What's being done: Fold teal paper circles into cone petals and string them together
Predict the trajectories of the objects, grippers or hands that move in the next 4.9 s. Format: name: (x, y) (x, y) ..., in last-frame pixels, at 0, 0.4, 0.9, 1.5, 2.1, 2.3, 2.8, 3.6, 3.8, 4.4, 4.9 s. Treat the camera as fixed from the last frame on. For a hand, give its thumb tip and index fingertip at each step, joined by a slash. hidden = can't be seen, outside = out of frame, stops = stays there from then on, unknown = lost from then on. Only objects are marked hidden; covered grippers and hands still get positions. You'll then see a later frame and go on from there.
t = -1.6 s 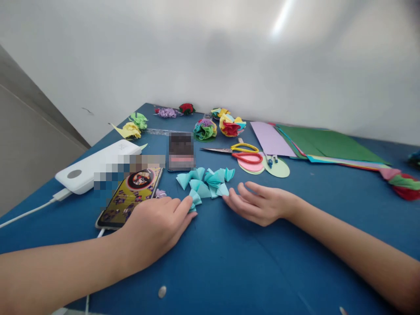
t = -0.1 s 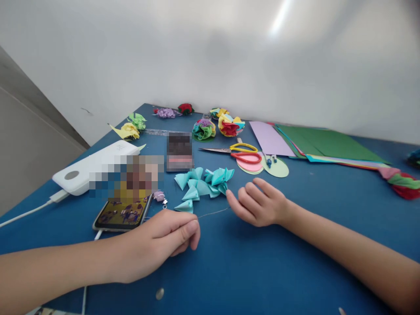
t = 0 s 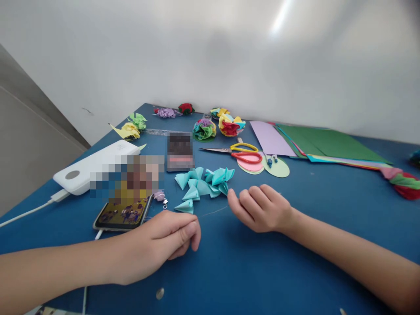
thin silver wire: (214, 212) (222, 235) (220, 231) (223, 216) (228, 223) (228, 222) (242, 224) (241, 229) (241, 231) (224, 224) (222, 225)
left hand: (201, 222)/(195, 253) (203, 237)/(195, 272) (186, 235)/(199, 234) (202, 216)/(204, 209) (189, 224)/(199, 226) (189, 224)/(198, 226) (193, 226)/(198, 234) (185, 231)/(207, 228) (186, 231)/(206, 232) (181, 223)/(201, 224) (180, 224)/(196, 227)
right hand: (234, 199)/(229, 193) (221, 238)/(213, 226) (224, 234)/(219, 228) (240, 222)/(226, 211) (231, 230)/(221, 218) (232, 228)/(223, 218) (239, 231)/(231, 219) (239, 240)/(230, 227) (241, 243)/(231, 230) (240, 233)/(220, 221) (248, 233)/(221, 224)

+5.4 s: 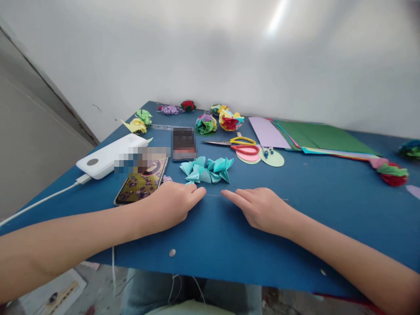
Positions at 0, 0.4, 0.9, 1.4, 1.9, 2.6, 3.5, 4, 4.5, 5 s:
thin silver wire: (219, 195) (218, 199) (227, 206) (224, 212) (226, 215) (222, 213) (226, 217) (227, 215) (231, 215) (231, 208)
left hand: (185, 198)/(195, 200) (191, 202)/(198, 203) (196, 212)/(210, 209) (198, 217)/(206, 214) (204, 219)/(212, 209) (202, 215)/(203, 217) (202, 218)/(207, 216) (204, 217)/(206, 215) (198, 212)/(205, 214) (195, 206)/(201, 209)
right hand: (241, 203)/(223, 195) (238, 204)/(221, 197) (230, 216)/(218, 204) (224, 216)/(229, 212) (227, 220)/(226, 213) (227, 215)/(227, 212) (227, 221)/(222, 215) (229, 221)/(223, 215) (233, 218)/(226, 213) (237, 211)/(229, 208)

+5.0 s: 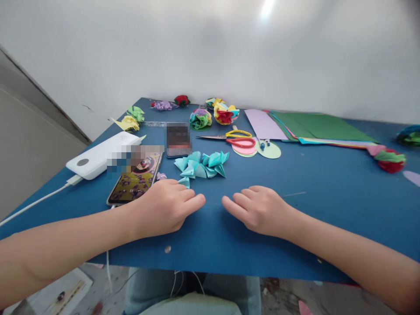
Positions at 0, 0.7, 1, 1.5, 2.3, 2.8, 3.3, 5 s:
thin silver wire: (227, 202) (230, 206) (231, 207) (229, 206) (245, 202) (236, 199) (226, 192) (220, 185)
left hand: (190, 202)/(196, 204) (196, 212)/(207, 210) (193, 210)/(204, 211) (196, 208)/(205, 210) (191, 200)/(202, 206) (188, 193)/(198, 198) (185, 188)/(195, 192) unknown
right hand: (233, 205)/(225, 202) (226, 217)/(213, 207) (224, 219)/(214, 208) (227, 217)/(214, 206) (230, 216)/(218, 204) (231, 207)/(215, 196) (236, 205)/(221, 193) (238, 196)/(223, 186)

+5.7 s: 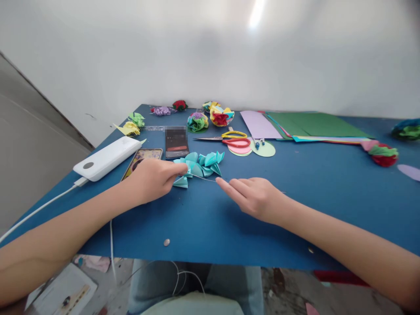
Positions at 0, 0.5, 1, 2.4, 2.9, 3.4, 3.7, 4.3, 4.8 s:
thin silver wire: (215, 181) (215, 179) (216, 179) (212, 187) (213, 198) (210, 195) (209, 192) (210, 189) (213, 187)
left hand: (175, 172)/(182, 176) (174, 169)/(179, 172) (173, 169)/(181, 172) (177, 189)/(185, 188) (183, 200)/(199, 195) (180, 195)/(193, 195) (180, 191)/(192, 192) (178, 184)/(190, 187) (179, 183)/(185, 186)
right hand: (235, 191)/(220, 183) (238, 188)/(224, 181) (238, 188)/(224, 180) (231, 194)/(220, 189) (219, 204)/(212, 197) (221, 198)/(211, 193) (224, 196)/(213, 191) (225, 195)/(214, 190) (230, 194)/(216, 186)

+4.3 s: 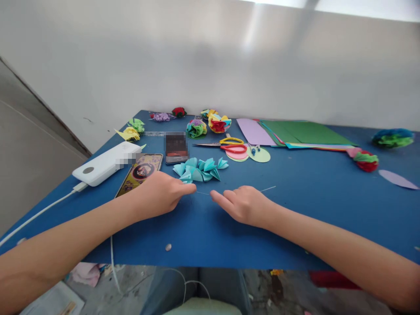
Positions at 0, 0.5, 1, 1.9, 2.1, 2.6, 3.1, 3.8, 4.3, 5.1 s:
thin silver wire: (210, 194) (213, 191) (212, 191) (223, 207) (222, 202) (220, 203) (219, 205) (219, 222) (213, 224) (217, 228)
teal paper cone petal: (179, 169) (179, 169) (179, 169) (179, 169) (179, 169) (180, 170) (176, 160) (208, 207) (211, 209) (213, 209)
left hand: (179, 189)/(190, 192) (180, 188)/(186, 191) (182, 189)/(185, 192) (180, 174)/(175, 176) (178, 171)/(175, 168) (184, 169)/(177, 171) (178, 158)/(174, 161) (208, 217)/(202, 215) (207, 225)/(202, 225) (206, 219)/(209, 214)
right hand: (224, 199)/(214, 195) (229, 198)/(216, 191) (230, 194)/(217, 188) (232, 191)/(220, 186) (232, 191)/(219, 185) (230, 192)/(217, 187) (217, 214)/(216, 192) (212, 230)/(227, 211) (216, 225)/(220, 219) (222, 226)/(221, 213)

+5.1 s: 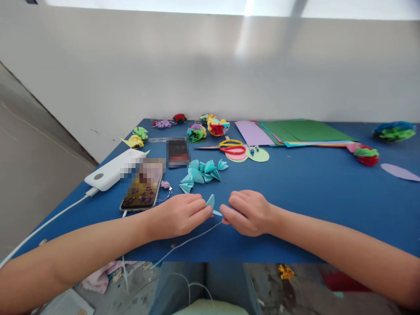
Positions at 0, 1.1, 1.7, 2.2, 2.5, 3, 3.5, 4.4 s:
thin silver wire: (218, 224) (218, 206) (212, 213) (212, 211) (218, 225) (215, 222) (217, 206) (217, 207)
teal paper cone petal: (212, 205) (207, 193) (215, 203) (216, 201) (216, 205) (217, 203) (214, 197) (210, 199)
left hand: (208, 217)/(211, 212) (204, 206)/(212, 196) (205, 216)/(218, 207) (208, 222)/(218, 209) (210, 226)/(219, 211) (210, 231)/(220, 209) (205, 208)/(215, 193) (204, 210)/(207, 205)
right hand: (222, 222)/(222, 210) (219, 204)/(225, 205) (219, 220)/(227, 206) (218, 215)/(228, 209) (217, 219)/(227, 209) (218, 221)/(226, 208) (219, 210)/(227, 208) (218, 210)/(217, 207)

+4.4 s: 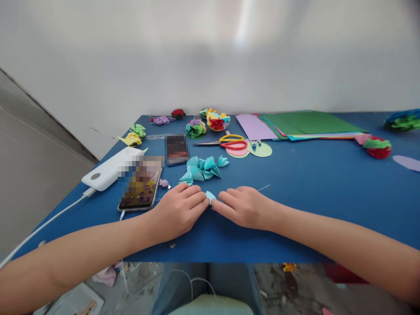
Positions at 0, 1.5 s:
thin silver wire: (217, 206) (219, 217)
teal paper cone petal: (210, 197) (213, 207)
left hand: (204, 208)/(207, 204) (204, 219)/(205, 217)
right hand: (219, 208)/(217, 205) (222, 223)/(214, 215)

